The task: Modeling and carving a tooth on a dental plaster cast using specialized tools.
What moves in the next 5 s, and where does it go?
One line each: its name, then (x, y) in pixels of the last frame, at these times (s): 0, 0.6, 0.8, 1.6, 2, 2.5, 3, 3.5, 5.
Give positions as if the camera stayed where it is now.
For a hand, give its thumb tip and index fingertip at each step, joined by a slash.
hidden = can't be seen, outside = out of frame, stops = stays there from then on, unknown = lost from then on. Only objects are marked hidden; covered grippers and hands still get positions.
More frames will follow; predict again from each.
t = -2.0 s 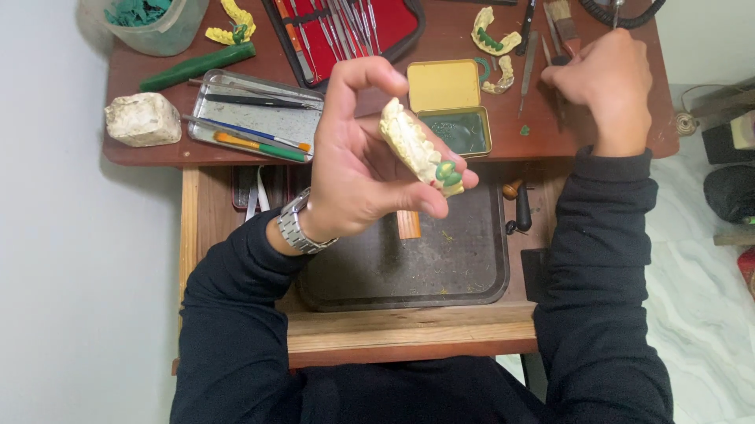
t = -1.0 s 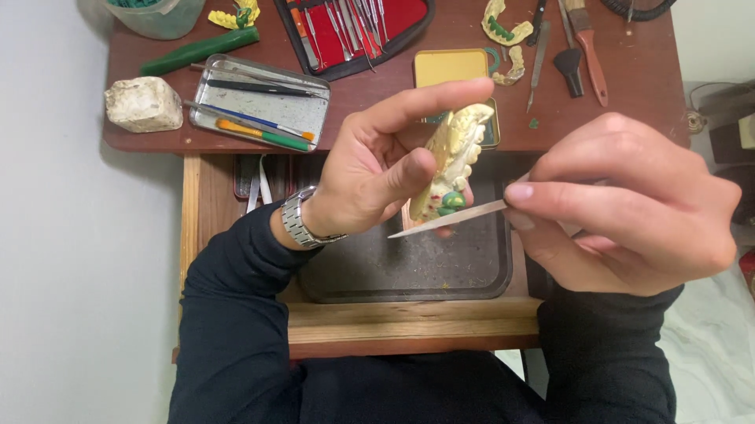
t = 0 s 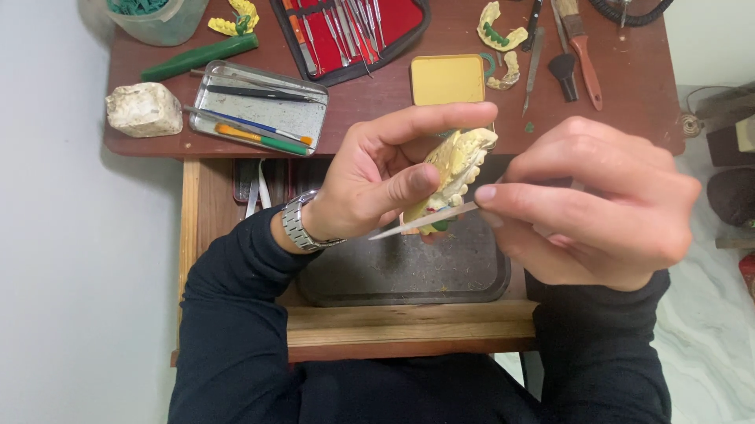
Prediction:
yellow dental plaster cast with green wax teeth: (452, 174) (449, 171) (450, 173) (448, 160) (453, 165) (440, 164) (438, 162) (437, 165) (440, 178)
flat pointed metal file: (461, 210) (473, 207) (460, 205) (528, 186) (485, 207) (509, 188) (492, 192) (484, 192) (476, 201)
left hand: (434, 182)/(481, 117) (435, 175)/(476, 108) (438, 176)/(474, 109) (437, 204)/(454, 79) (445, 214)/(463, 86) (433, 200)/(432, 92) (434, 200)/(426, 87) (437, 206)/(426, 93) (443, 234)/(442, 99)
right hand: (474, 198)/(484, 193) (491, 207)/(493, 183) (478, 206)/(483, 184) (550, 177)/(567, 171) (506, 206)/(516, 194) (537, 187)/(547, 176) (520, 194)/(528, 182) (511, 201)/(515, 178) (509, 213)/(508, 187)

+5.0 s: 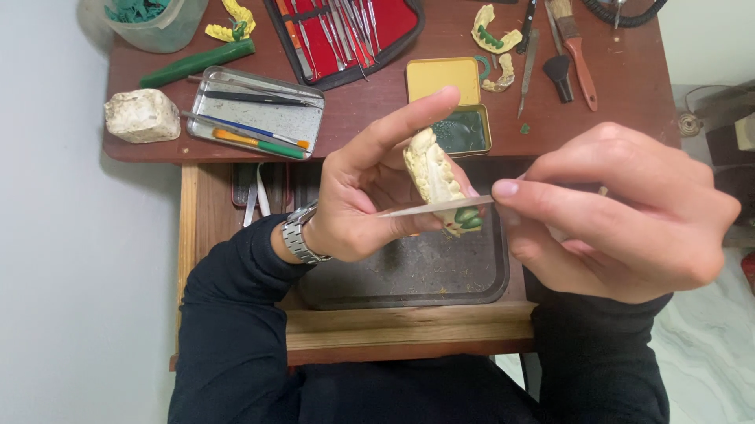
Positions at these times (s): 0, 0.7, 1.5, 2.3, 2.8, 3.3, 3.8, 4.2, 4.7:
yellow dental plaster cast with green wax teeth: (438, 179) (450, 186) (448, 187) (427, 186) (424, 231) (420, 216) stops
flat pointed metal file: (474, 201) (471, 227) (477, 228) (551, 195) (525, 187) (479, 191) (452, 178) (454, 182) (444, 180)
left hand: (441, 235)/(439, 100) (433, 224)/(471, 118) (428, 222)/(471, 121) (432, 234)/(440, 104) (430, 250)/(391, 225) (439, 225)/(390, 209) (440, 214)/(389, 208) (439, 217)/(390, 209) (433, 223)/(391, 211)
right hand: (507, 214)/(505, 188) (504, 235)/(501, 204) (507, 231)/(506, 210) (566, 199)/(589, 180) (549, 188)/(569, 176) (509, 217)/(518, 199) (475, 209)/(485, 183) (478, 220)/(488, 182) (473, 213)/(481, 178)

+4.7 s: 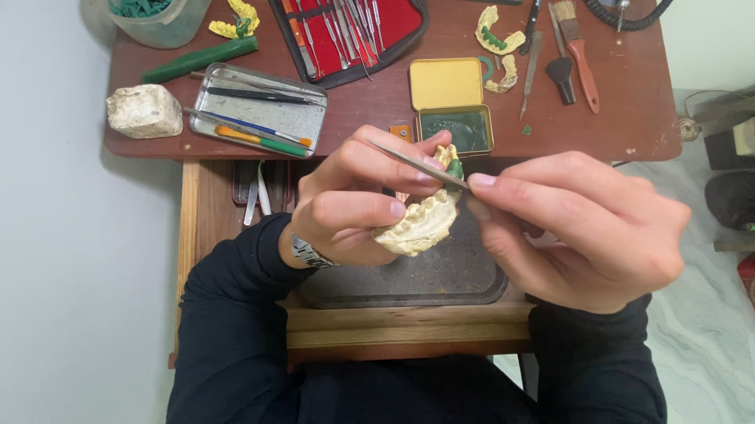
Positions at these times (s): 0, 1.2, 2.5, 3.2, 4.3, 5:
yellow dental plaster cast with green wax teeth: (427, 217) (430, 205) (442, 180) (433, 178) (442, 184) (454, 190)
flat pointed metal file: (451, 180) (497, 221) (486, 222) (470, 211) (491, 221) (481, 224)
left hand: (439, 223)/(397, 211) (446, 230)/(408, 158) (443, 227)/(454, 108) (431, 216)/(445, 100) (442, 227)/(462, 104) (440, 231)/(477, 123)
right hand: (479, 214)/(487, 179) (532, 210)/(532, 205) (508, 212)/(520, 208) (496, 193)/(496, 197) (516, 212)/(526, 208) (501, 209)/(511, 209)

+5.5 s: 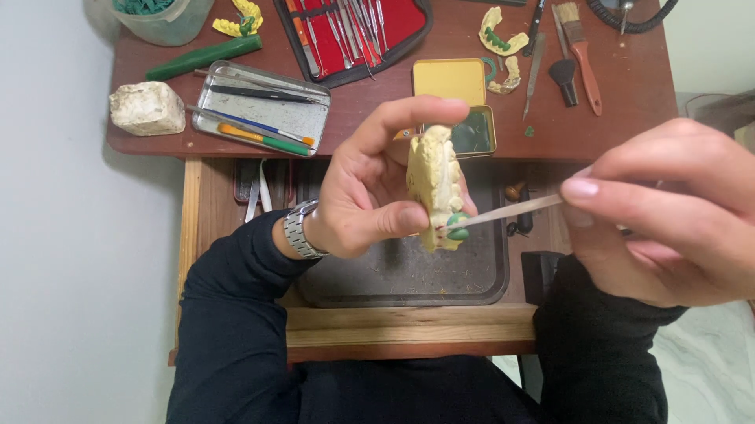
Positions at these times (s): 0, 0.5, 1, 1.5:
flat pointed metal file: (537, 204) (526, 200) (480, 210) (484, 215)
left hand: (431, 226)/(454, 104) (423, 212)/(440, 101) (435, 216)/(452, 107) (438, 216)/(469, 111)
right hand: (552, 192)/(576, 185) (545, 190)/(559, 191) (509, 197)/(514, 197) (509, 209)/(513, 202)

